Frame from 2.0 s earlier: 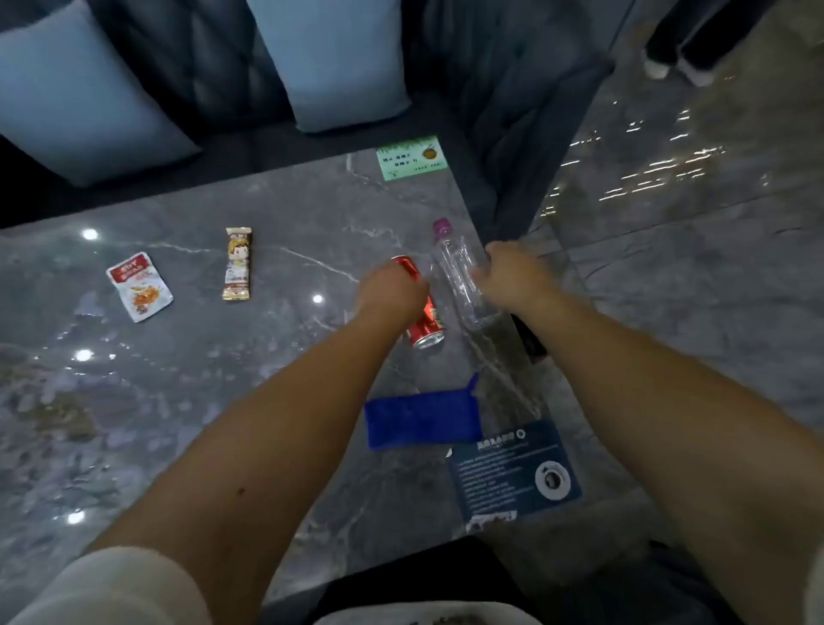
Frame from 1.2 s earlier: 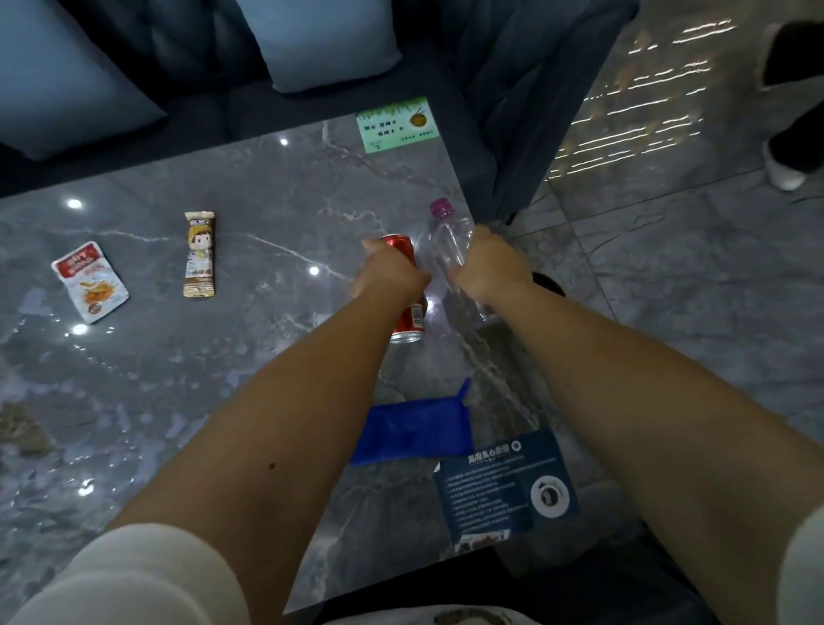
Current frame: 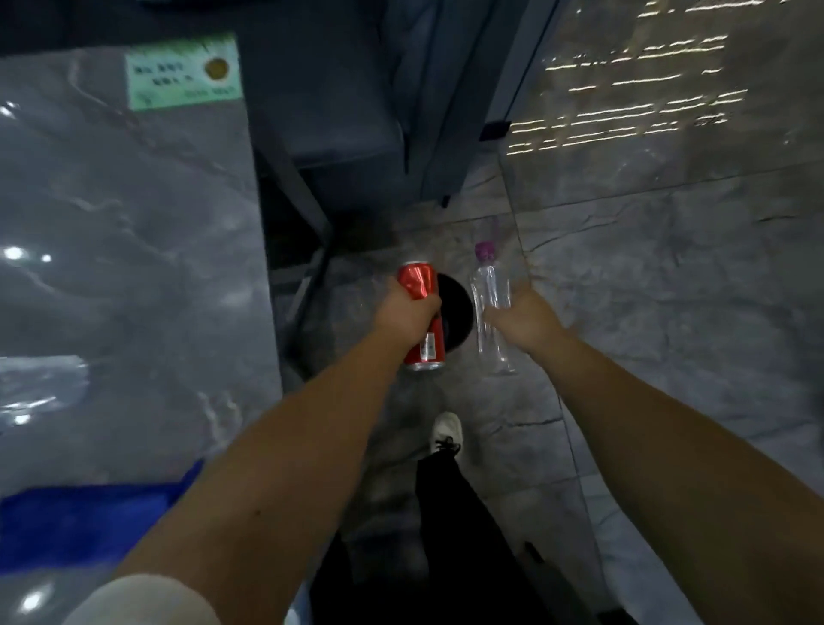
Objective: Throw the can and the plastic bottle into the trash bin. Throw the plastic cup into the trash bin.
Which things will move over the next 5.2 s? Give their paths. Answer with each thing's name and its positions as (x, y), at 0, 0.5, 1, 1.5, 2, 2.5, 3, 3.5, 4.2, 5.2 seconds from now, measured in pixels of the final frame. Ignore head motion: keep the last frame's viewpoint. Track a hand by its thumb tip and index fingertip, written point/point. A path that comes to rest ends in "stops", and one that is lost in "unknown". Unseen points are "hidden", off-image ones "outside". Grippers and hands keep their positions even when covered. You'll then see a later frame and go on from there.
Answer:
red soda can: (421, 316) (402, 327) (401, 344) (405, 338) (435, 325) stops
clear plastic bottle with purple cap: (492, 309) (454, 302) (437, 300) (438, 296) (438, 296) hidden hidden hidden hidden hidden
clear plastic cup: (39, 385) (39, 385) (39, 385) (39, 385) (39, 385) (39, 385) (39, 385) (39, 385) outside (417, 303)
left hand: (439, 301)/(414, 288) (417, 305)/(397, 296) (412, 319)/(391, 312) (421, 314)/(401, 307) (435, 330)/(407, 313) (417, 374)/(406, 364) (233, 445)/(220, 391) (123, 511)/(82, 455) (141, 506)/(119, 460) (134, 507)/(112, 459)
right hand: (479, 309)/(495, 305) (448, 317)/(454, 314) (436, 327)/(453, 313) (455, 373)/(458, 368) (463, 381)/(466, 384) (461, 373)/(464, 378) (315, 370)/(321, 330) (26, 410)/(30, 330) outside (383, 291)/(433, 256)

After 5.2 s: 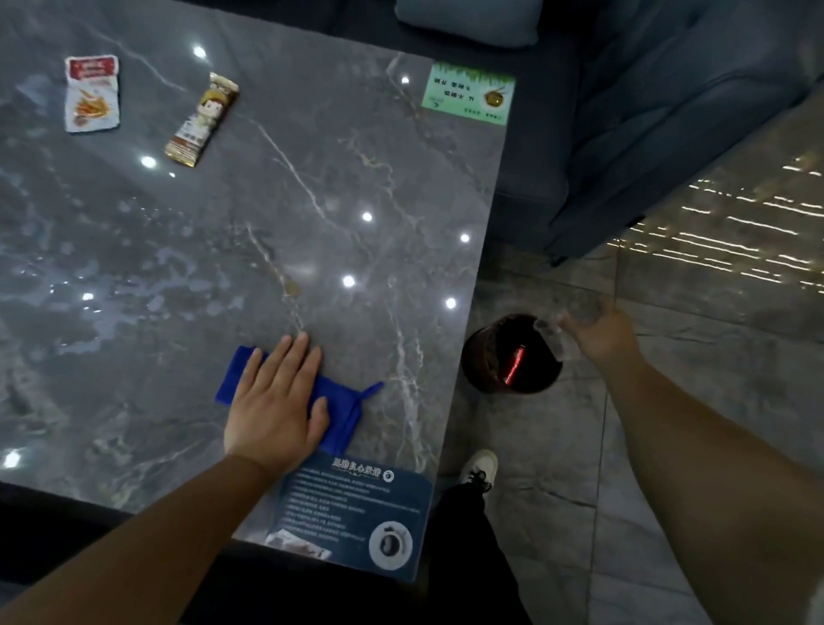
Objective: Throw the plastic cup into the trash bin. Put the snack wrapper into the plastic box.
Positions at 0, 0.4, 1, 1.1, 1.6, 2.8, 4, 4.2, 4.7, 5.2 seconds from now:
left hand: (322, 395)/(309, 352) (321, 395)/(308, 352) (266, 414)/(265, 358) (231, 432)/(223, 373) (56, 526)/(17, 467) outside outside outside outside outside
right hand: (549, 313)/(591, 302) (559, 354)/(582, 350) (367, 384)/(376, 354) (326, 388)/(337, 347) (150, 454)/(145, 393) outside outside outside outside outside

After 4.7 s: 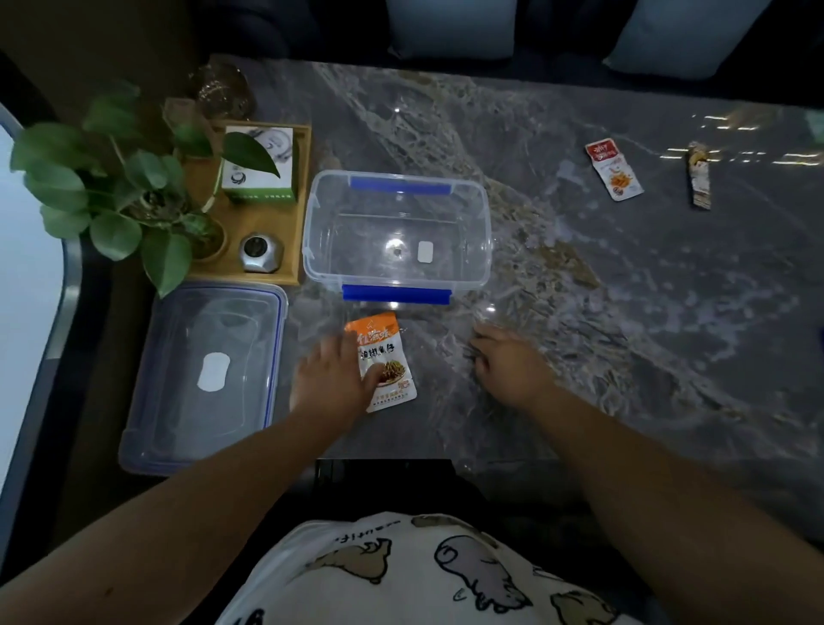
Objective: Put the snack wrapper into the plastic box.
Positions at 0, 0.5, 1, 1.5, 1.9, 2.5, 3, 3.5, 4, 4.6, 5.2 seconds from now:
orange and white snack packet: (382, 361) (373, 361) (371, 360) (378, 369) (395, 271) (386, 260) (376, 264) (362, 264) (363, 263) (353, 258) (353, 258)
clear plastic box with blue clips: (397, 236) (397, 236) (397, 236) (401, 237) (417, 245) (417, 250) (409, 254) (409, 255) (408, 255) (398, 261) (398, 261)
left hand: (380, 366)/(351, 338) (388, 370)/(344, 342) (375, 356)/(353, 341) (378, 357)/(365, 345) (394, 260)/(376, 244) (378, 252)/(360, 219) (392, 278)/(402, 246) (380, 279)/(390, 247) (387, 271)/(387, 244) (480, 246)/(465, 212) (631, 228)/(615, 196)
right hand: (480, 359)/(471, 346) (482, 352)/(473, 344) (510, 255)/(505, 279) (481, 239)/(490, 239) (498, 247)/(504, 249) (504, 246)/(510, 248) (495, 248)/(501, 251) (496, 248)/(501, 253) (482, 248)/(496, 252) (529, 255)/(548, 221) (691, 236)/(710, 213)

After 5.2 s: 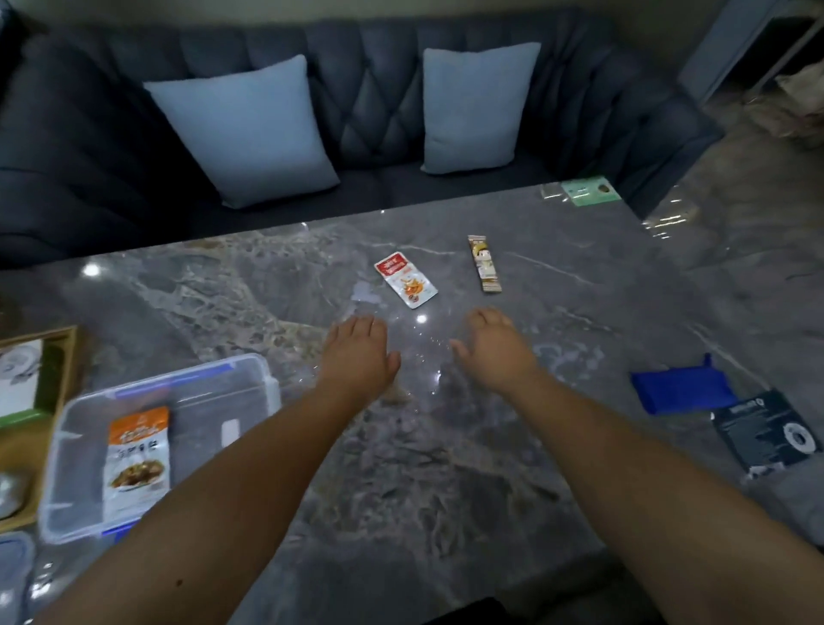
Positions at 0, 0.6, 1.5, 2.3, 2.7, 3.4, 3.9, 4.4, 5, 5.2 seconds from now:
red and white snack packet: (406, 280) (407, 277) (415, 282) (250, 368) (168, 444) (200, 447) (202, 441) (192, 443) stops
gold snack bar with cartoon face: (484, 263) (481, 256) (484, 271) (366, 363) (275, 418) (263, 423) (262, 425) (229, 401) (226, 418) (223, 429)
left hand: (396, 351)/(378, 321) (428, 285)/(415, 265) (419, 272)/(399, 268) (237, 351)/(239, 346) (152, 428)/(153, 422) (187, 435)/(177, 444) (181, 430)/(168, 432) (173, 443)/(177, 418) (179, 465)/(199, 414) (115, 445)/(110, 401)
right hand: (454, 342)/(471, 312) (477, 267)/(479, 251) (479, 255)/(480, 263) (355, 340)/(355, 352) (261, 391)/(251, 403) (244, 390)/(244, 400) (246, 394)/(242, 405) (222, 366)/(213, 377) (213, 401)/(221, 390) (224, 403)/(227, 391)

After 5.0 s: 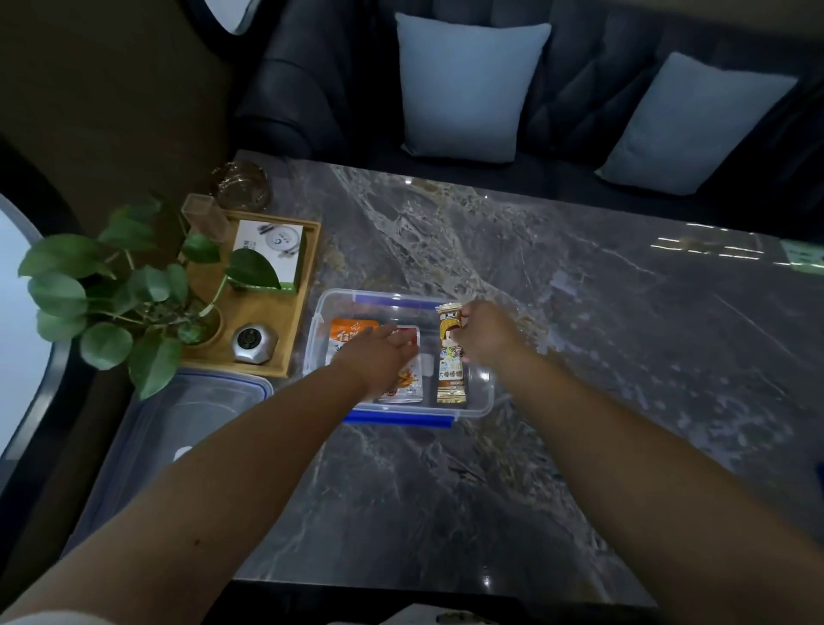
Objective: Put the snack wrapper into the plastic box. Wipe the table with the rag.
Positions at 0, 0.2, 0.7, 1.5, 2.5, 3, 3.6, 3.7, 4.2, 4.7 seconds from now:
gold snack bar with cartoon face: (451, 353) (438, 360) stops
left hand: (395, 376)/(418, 339) (367, 341)/(372, 302) (336, 344)/(316, 300) (321, 349)/(310, 308) (425, 376)/(418, 334) (613, 442)/(592, 413) (808, 510)/(766, 468) outside/(784, 475) outside/(789, 488) (797, 537)/(771, 490)
right hand: (448, 334)/(453, 327) (452, 339)/(450, 329) (444, 346)/(442, 348) (438, 375)/(433, 334) (520, 405)/(533, 368) (679, 466)/(683, 435) outside outside outside outside

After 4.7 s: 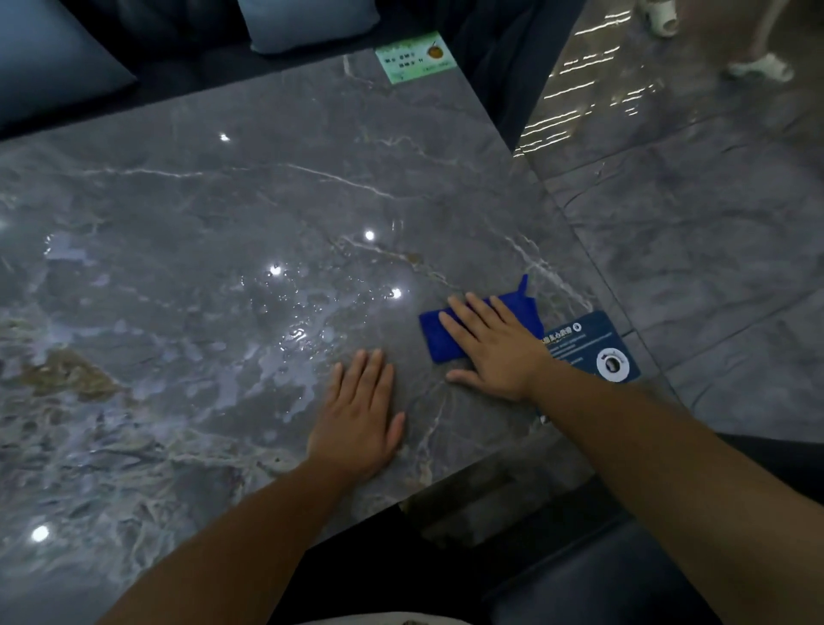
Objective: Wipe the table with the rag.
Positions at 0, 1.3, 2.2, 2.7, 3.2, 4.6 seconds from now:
blue rag: (480, 325) (225, 404) outside outside (90, 554) (60, 227)
left hand: (400, 413)/(384, 369) (47, 535)/(45, 509) outside outside outside (16, 478)/outside
right hand: (447, 371)/(445, 310) (173, 379)/(179, 387) outside outside outside/(23, 587) (21, 249)/(9, 217)

